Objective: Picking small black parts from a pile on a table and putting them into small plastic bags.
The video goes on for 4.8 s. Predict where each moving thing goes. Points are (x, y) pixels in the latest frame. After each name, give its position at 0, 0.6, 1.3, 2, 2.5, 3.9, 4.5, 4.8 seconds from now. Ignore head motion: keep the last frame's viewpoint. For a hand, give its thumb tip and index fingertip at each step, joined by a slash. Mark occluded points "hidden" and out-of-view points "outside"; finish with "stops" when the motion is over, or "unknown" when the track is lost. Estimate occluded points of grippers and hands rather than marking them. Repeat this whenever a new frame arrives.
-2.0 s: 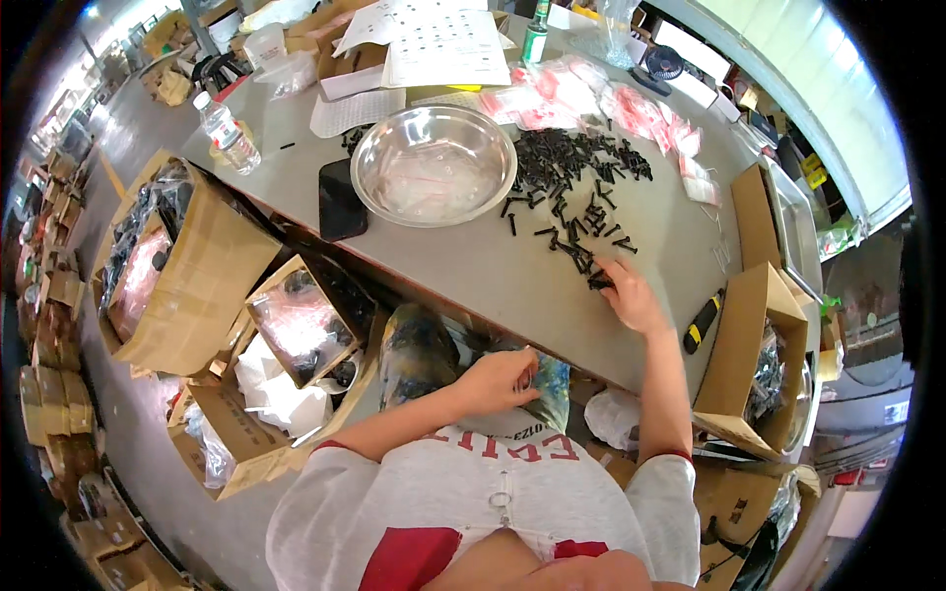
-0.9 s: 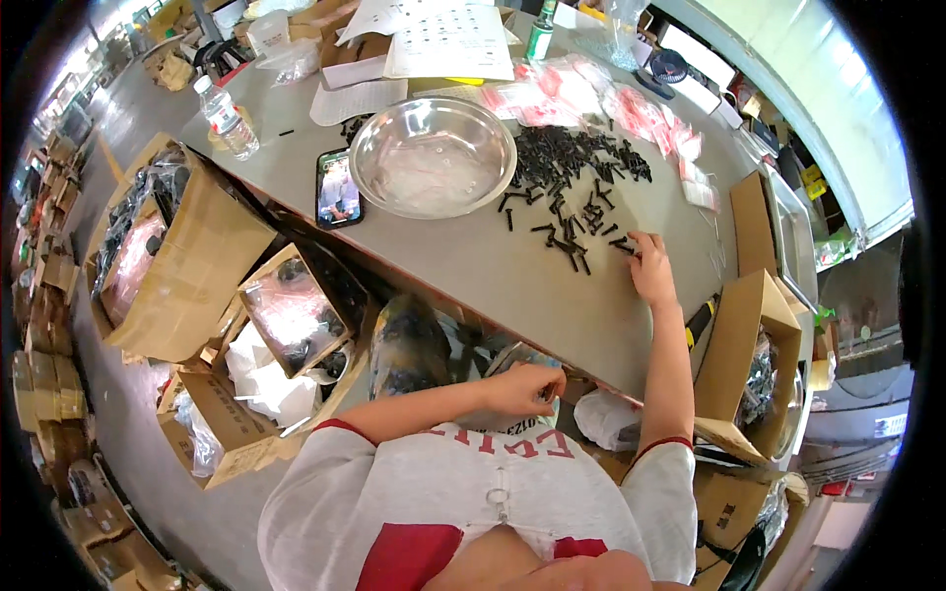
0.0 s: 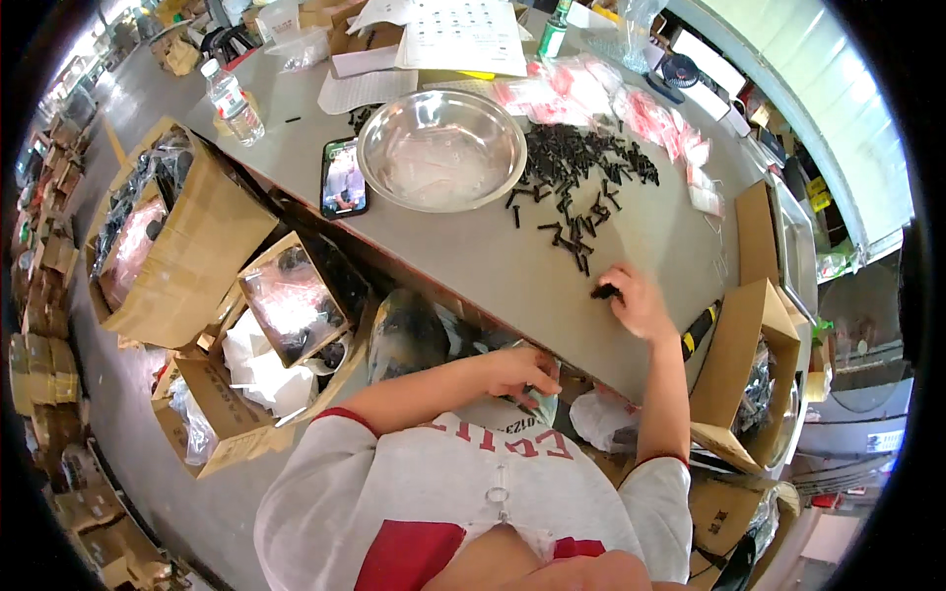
small clear zip bag: (528, 396) (547, 372) (556, 353) (547, 350) (563, 328) (621, 326) hidden hidden
bunch of black screws: (606, 293) (555, 363) (552, 352) (548, 347) (563, 327) (621, 326) hidden hidden
left hand: (559, 389)/(555, 380) (561, 396)/(571, 379) (587, 339)/(589, 339) (573, 306)/(589, 323) (578, 353)/(585, 337) (555, 261)/(556, 252) (444, 154)/(439, 152) (448, 150)/(441, 145)
right hand: (619, 299)/(605, 285) (574, 365)/(565, 355) (589, 327)/(588, 317) (566, 349)/(573, 333) (574, 351)/(582, 341) (652, 336)/(658, 336) (677, 342)/(684, 341) (624, 328)/(631, 321)

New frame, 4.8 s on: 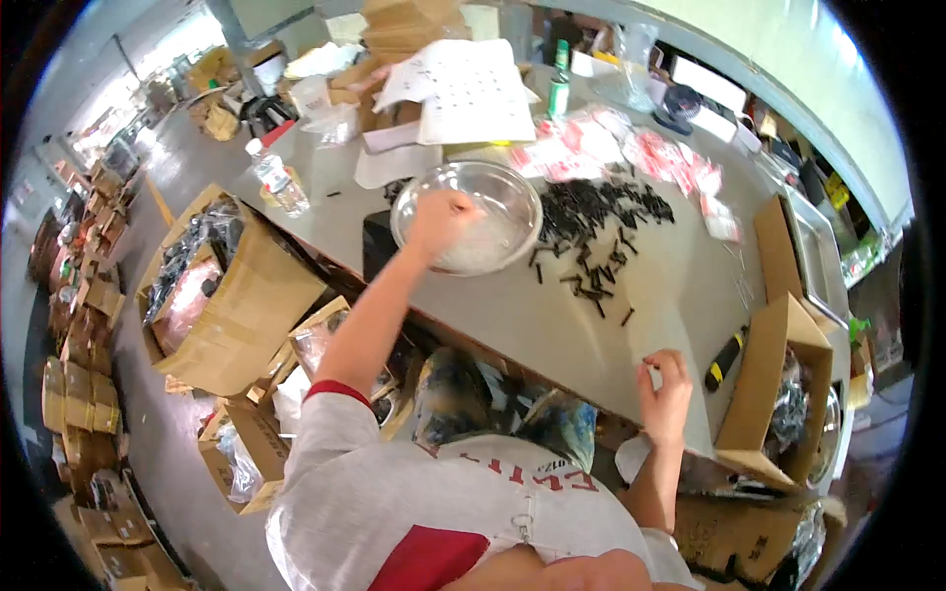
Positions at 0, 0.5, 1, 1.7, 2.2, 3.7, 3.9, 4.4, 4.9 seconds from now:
small clear zip bag: (473, 225) (572, 354) (581, 382) (568, 386) (562, 389) (547, 415) (548, 417) (553, 414) (566, 416)
bunch of black screws: hidden hidden hidden hidden hidden (611, 326) (598, 303) (615, 346) (610, 348)
left hand: (480, 218)/(475, 213) (571, 349)/(565, 338) (575, 376)/(578, 373) (564, 382)/(564, 381) (562, 372)/(560, 378) (556, 434)/(553, 410) (558, 439)/(554, 415) (562, 435)/(560, 420) (576, 431)/(578, 419)
right hand: (649, 371)/(655, 363) (599, 364)/(603, 361) (578, 384)/(589, 383) (577, 387)/(578, 379) (580, 398)/(579, 389) (615, 335)/(621, 331) (601, 313)/(604, 300) (619, 353)/(622, 339) (620, 359)/(614, 334)

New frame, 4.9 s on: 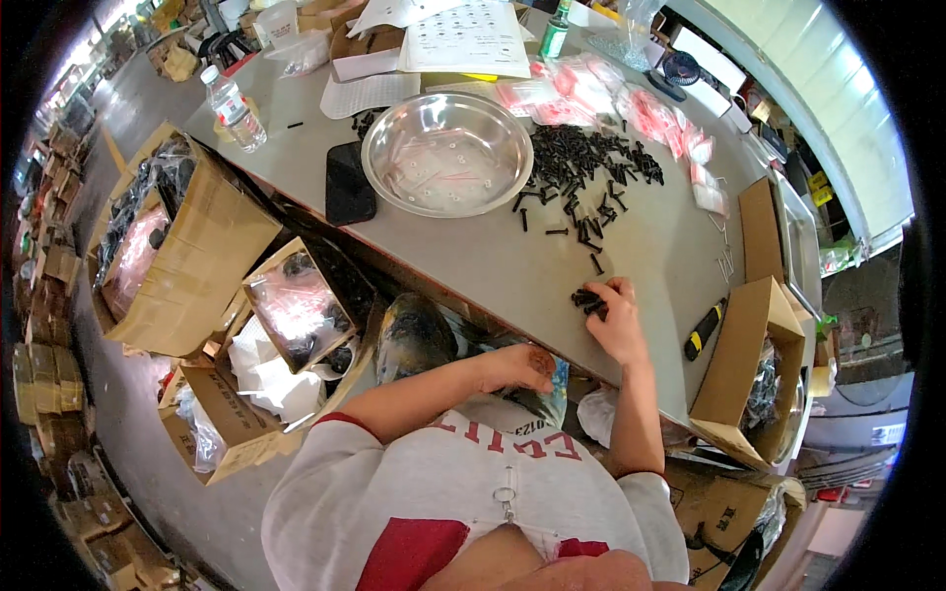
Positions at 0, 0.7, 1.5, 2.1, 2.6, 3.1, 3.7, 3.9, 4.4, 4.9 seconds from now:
small clear zip bag: (541, 371) (541, 371) (530, 367) (511, 371) (526, 349) (557, 307) (563, 324) (563, 326) (764, 376) hidden
bunch of black screws: (588, 301) (540, 369) hidden hidden hidden hidden hidden hidden hidden hidden
bunch of black screws: hidden (591, 244) (559, 237) (541, 255) (525, 344) (556, 306) hidden hidden hidden hidden
left hand: (553, 388)/(552, 373) (554, 392)/(556, 376) (540, 390)/(546, 367) (537, 363)/(541, 355) (537, 373)/(553, 350) (566, 324)/(578, 291) (558, 315)/(558, 308) (554, 311)/(554, 305) (424, 177)/(420, 170) (424, 180)/(422, 172)
right hand: (598, 313)/(593, 286) (583, 310)/(581, 298) (565, 246)/(563, 230) (559, 254)/(536, 243) (553, 357)/(539, 330) (571, 325)/(576, 313) (572, 321)/(577, 314) (590, 332)/(597, 328) (739, 356)/(741, 359) (635, 323)/(642, 316)

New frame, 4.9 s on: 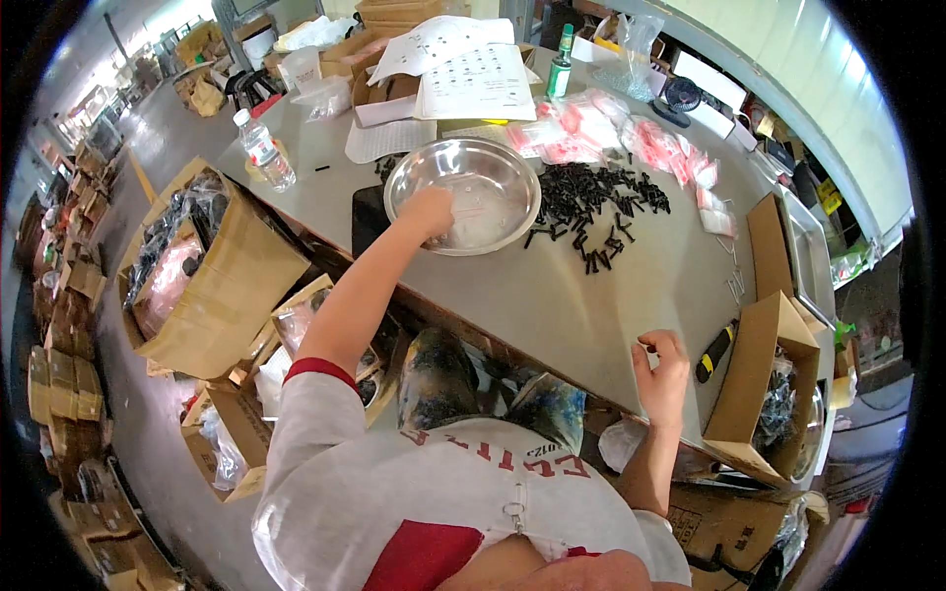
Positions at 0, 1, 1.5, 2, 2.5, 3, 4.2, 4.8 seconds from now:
small clear zip bag: hidden (567, 339) (557, 351) (557, 363) (542, 372) (541, 338) (549, 398) (544, 411)
left hand: (443, 220)/(441, 212) (559, 347)/(562, 355) (561, 347)/(554, 353) (552, 364)/(546, 358) (554, 345)/(556, 351) (551, 330)/(536, 303) (558, 401)/(561, 395) (552, 435)/(558, 414)
right hand: (642, 347)/(649, 340) (573, 350)/(582, 343) (561, 361)/(566, 345) (572, 362)/(565, 354) (556, 389)/(554, 375) (570, 377)/(554, 361) (557, 388)/(546, 380) (621, 263)/(614, 245)

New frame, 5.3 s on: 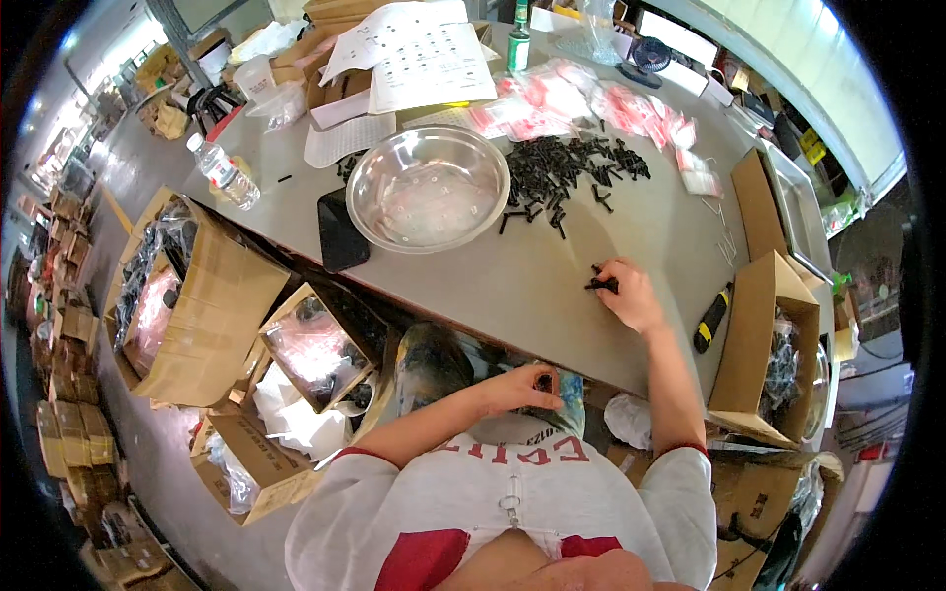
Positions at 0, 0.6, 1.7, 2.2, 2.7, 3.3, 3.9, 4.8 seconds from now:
small clear zip bag: (544, 387) (546, 394) (569, 350) (580, 341) (595, 324) (582, 354) (782, 359) hidden
bunch of black screws: (603, 284) (586, 318) (581, 349) hidden hidden hidden hidden hidden
left hand: (560, 407)/(557, 399) (565, 393)/(561, 389) (579, 381)/(597, 341) (587, 356)/(592, 339) (576, 328)/(578, 313) (574, 344)/(573, 340) (355, 476)/(353, 476) (355, 485)/(354, 490)
right hand: (605, 291)/(604, 277) (594, 326)/(585, 307) (585, 366)/(586, 355) (596, 348)/(598, 335) (605, 331)/(613, 326) (597, 359)/(606, 353) (778, 373)/(783, 380) (765, 371)/(782, 374)

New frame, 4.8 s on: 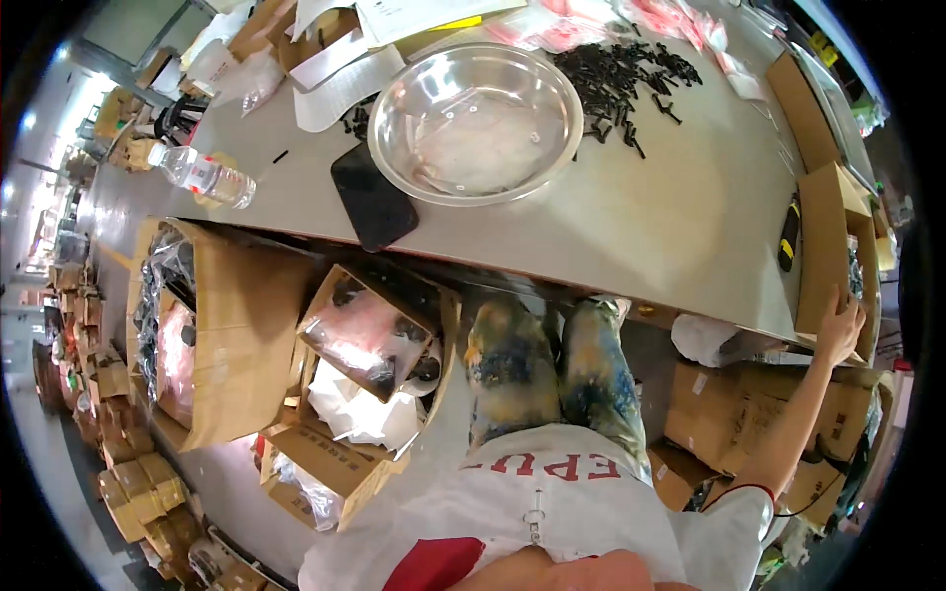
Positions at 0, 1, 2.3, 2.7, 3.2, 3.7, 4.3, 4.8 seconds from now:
small clear zip bag: hidden (496, 142) (638, 259) (628, 280) (638, 288) (654, 288) (676, 287) (671, 301)
left hand: (438, 463)/(438, 468) (486, 150)/(481, 138) (624, 268)/(629, 270) (625, 280)/(624, 285) (635, 286)/(626, 292) (653, 278)/(641, 290) (667, 282)/(654, 288) (657, 233)/(659, 262)
right hand: (838, 288)/(851, 290) (832, 293)/(842, 295) (660, 266)/(664, 257) (646, 293)/(648, 275) (655, 288)/(657, 282) (669, 290)/(669, 277) (702, 287)/(703, 277) (706, 330)/(706, 312)

